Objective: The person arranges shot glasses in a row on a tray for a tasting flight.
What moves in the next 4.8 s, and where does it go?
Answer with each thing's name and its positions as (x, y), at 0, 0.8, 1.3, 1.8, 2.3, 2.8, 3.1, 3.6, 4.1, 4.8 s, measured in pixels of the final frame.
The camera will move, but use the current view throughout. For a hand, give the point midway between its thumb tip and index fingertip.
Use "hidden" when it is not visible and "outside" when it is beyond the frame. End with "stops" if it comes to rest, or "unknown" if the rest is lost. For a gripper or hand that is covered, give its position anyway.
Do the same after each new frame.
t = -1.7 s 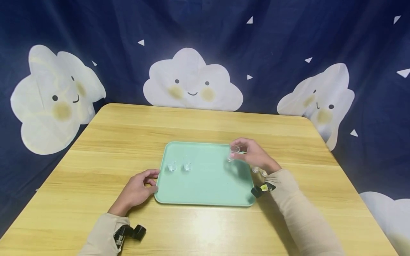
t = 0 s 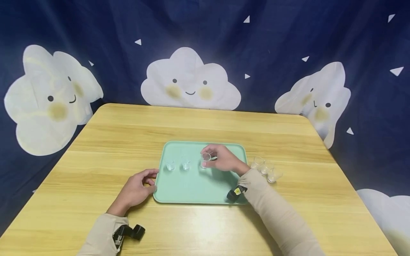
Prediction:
right hand: (200, 160) (198, 163) (198, 162) (206, 156) (226, 146) (250, 142) (265, 144) (276, 152) (277, 164) (274, 176)

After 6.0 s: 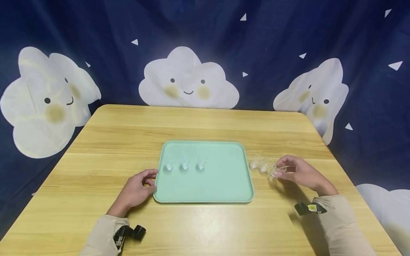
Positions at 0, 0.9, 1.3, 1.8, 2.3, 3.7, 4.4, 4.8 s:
clear shot glass: (277, 172) (277, 166) (269, 163) (259, 160) (249, 159) (232, 158) (227, 158) (224, 159)
right hand: (276, 171) (275, 165) (267, 162) (257, 160) (246, 159) (229, 158) (224, 158) (222, 160)

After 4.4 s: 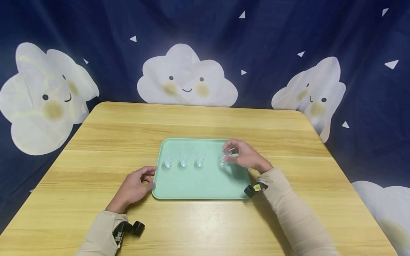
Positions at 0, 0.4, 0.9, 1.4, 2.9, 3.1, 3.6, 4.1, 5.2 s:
clear shot glass: (226, 156) (222, 157) (219, 158) (218, 159) stops
right hand: (222, 156) (220, 158) (216, 158) (216, 158) (227, 147) (234, 144) (251, 142) (260, 146) (262, 161)

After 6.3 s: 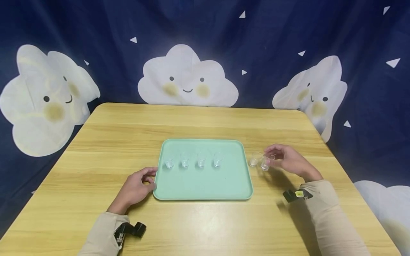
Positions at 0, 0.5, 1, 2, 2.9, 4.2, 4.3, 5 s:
clear shot glass: (267, 163) (264, 161) (256, 157) (241, 156) (232, 159) stops
right hand: (265, 157) (263, 155) (256, 152) (239, 153) (229, 157) (228, 158) (229, 157) (248, 146)

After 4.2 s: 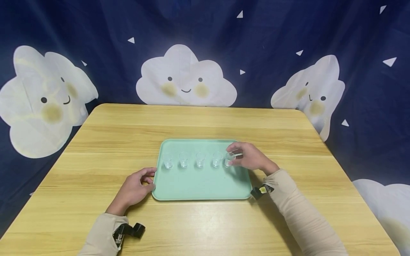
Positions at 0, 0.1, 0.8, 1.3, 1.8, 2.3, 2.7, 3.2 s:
clear shot glass: (253, 161) (253, 161) (253, 161) (253, 161) (255, 159) (254, 159) (253, 155) (247, 154)
right hand: (227, 158) (228, 156) (247, 145) (253, 150) (252, 158) (251, 158) (250, 155) (245, 153)

